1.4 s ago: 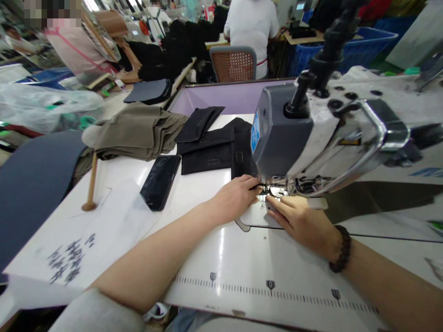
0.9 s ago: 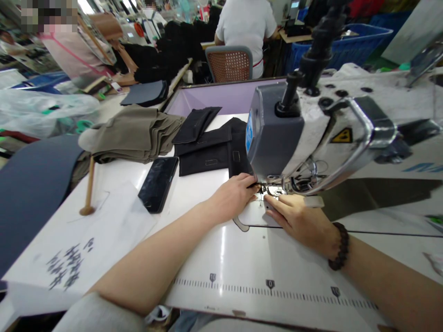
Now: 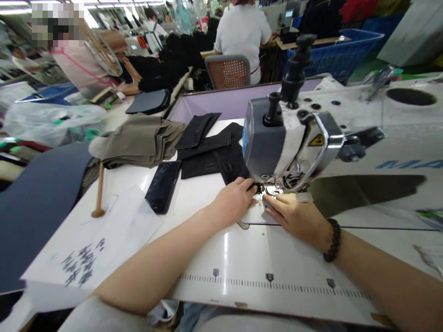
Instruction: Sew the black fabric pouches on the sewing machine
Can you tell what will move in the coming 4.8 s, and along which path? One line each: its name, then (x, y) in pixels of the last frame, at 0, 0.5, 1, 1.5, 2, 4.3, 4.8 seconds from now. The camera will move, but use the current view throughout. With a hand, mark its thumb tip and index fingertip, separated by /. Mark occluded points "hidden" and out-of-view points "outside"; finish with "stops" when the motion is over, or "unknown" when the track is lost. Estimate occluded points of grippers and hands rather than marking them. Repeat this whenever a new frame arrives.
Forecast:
black fabric pouch: (233, 166) (225, 207) (226, 202) (222, 188) (221, 184) hidden hidden
olive and black fabric pouch piece: hidden hidden hidden hidden hidden (331, 193) (356, 297)
left hand: (258, 203)/(254, 193) (256, 234)/(257, 230) (257, 227)/(261, 220) (255, 210)/(260, 205) (253, 195)/(257, 194) unknown
right hand: (267, 209)/(264, 199) (270, 234)/(266, 224) (270, 228)/(268, 220) (269, 216)/(265, 202) (269, 215)/(265, 201) (374, 198)/(360, 203) outside

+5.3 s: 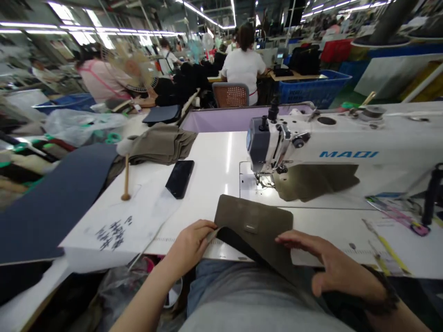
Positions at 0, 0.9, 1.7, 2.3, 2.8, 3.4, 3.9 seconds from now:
olive and black fabric pouch piece: (255, 235) (244, 210) (242, 208) (244, 208) (243, 207) (240, 207) (238, 206)
left hand: (207, 232)/(217, 234) (211, 209)/(212, 206) (209, 208)/(213, 204) (209, 207)/(213, 204) stops
right hand: (311, 295)/(280, 240) (271, 211)/(277, 198) (264, 212)/(264, 203) (267, 218)/(266, 205) (266, 214)/(266, 204) (264, 209)/(263, 202) (266, 207)/(263, 203)

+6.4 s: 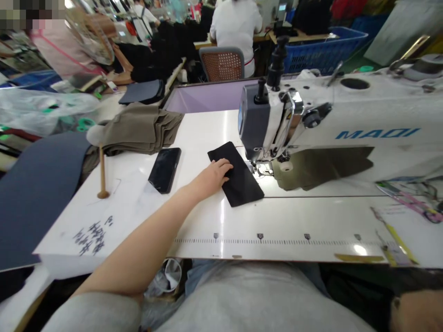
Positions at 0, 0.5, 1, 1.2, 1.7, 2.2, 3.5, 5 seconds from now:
olive and black fabric pouch piece: (236, 174) (238, 171) (240, 166) (241, 165) (242, 163) (241, 162) (237, 150) (222, 184)
left hand: (228, 178)/(233, 170) (250, 189)/(249, 182) (248, 184)/(250, 181) (249, 185)/(251, 179) (252, 182)/(252, 176) (251, 181)/(252, 175) (251, 177)/(251, 177) (253, 199)/(251, 200)

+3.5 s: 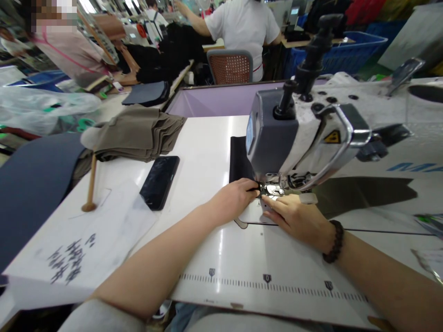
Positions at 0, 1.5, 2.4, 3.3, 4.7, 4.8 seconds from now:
olive and black fabric pouch piece: (243, 164) (223, 206) (222, 180) (226, 149) (247, 184) (247, 183)
left hand: (259, 198)/(258, 197) (260, 229)/(257, 228) (255, 199)/(261, 196) (207, 172)/(223, 150) (260, 205)/(261, 194) (260, 204)/(260, 193)
right hand: (267, 212)/(263, 200) (268, 235)/(271, 231) (269, 211)/(266, 201) (270, 212)/(268, 202) stops

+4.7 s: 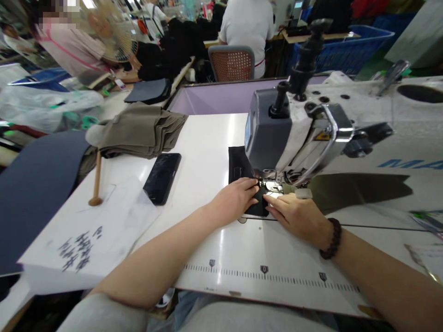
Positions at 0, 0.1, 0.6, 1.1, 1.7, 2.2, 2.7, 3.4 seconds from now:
olive and black fabric pouch piece: (246, 181) (246, 180) (246, 178) (245, 176) (241, 163) (239, 157) (222, 197) (224, 200)
left hand: (259, 201)/(259, 190) (258, 200)/(259, 190) (258, 198)/(259, 191) (257, 206)/(259, 204) (258, 196)/(256, 197) (257, 191)/(255, 192) (265, 217)/(256, 210) (258, 220)/(260, 217)
right hand: (270, 206)/(266, 200) (270, 206)/(266, 200) (269, 205)/(264, 197) (268, 211)/(265, 207) (267, 203)/(263, 195) (266, 203)/(262, 196) (269, 205)/(266, 201) (266, 225)/(268, 222)

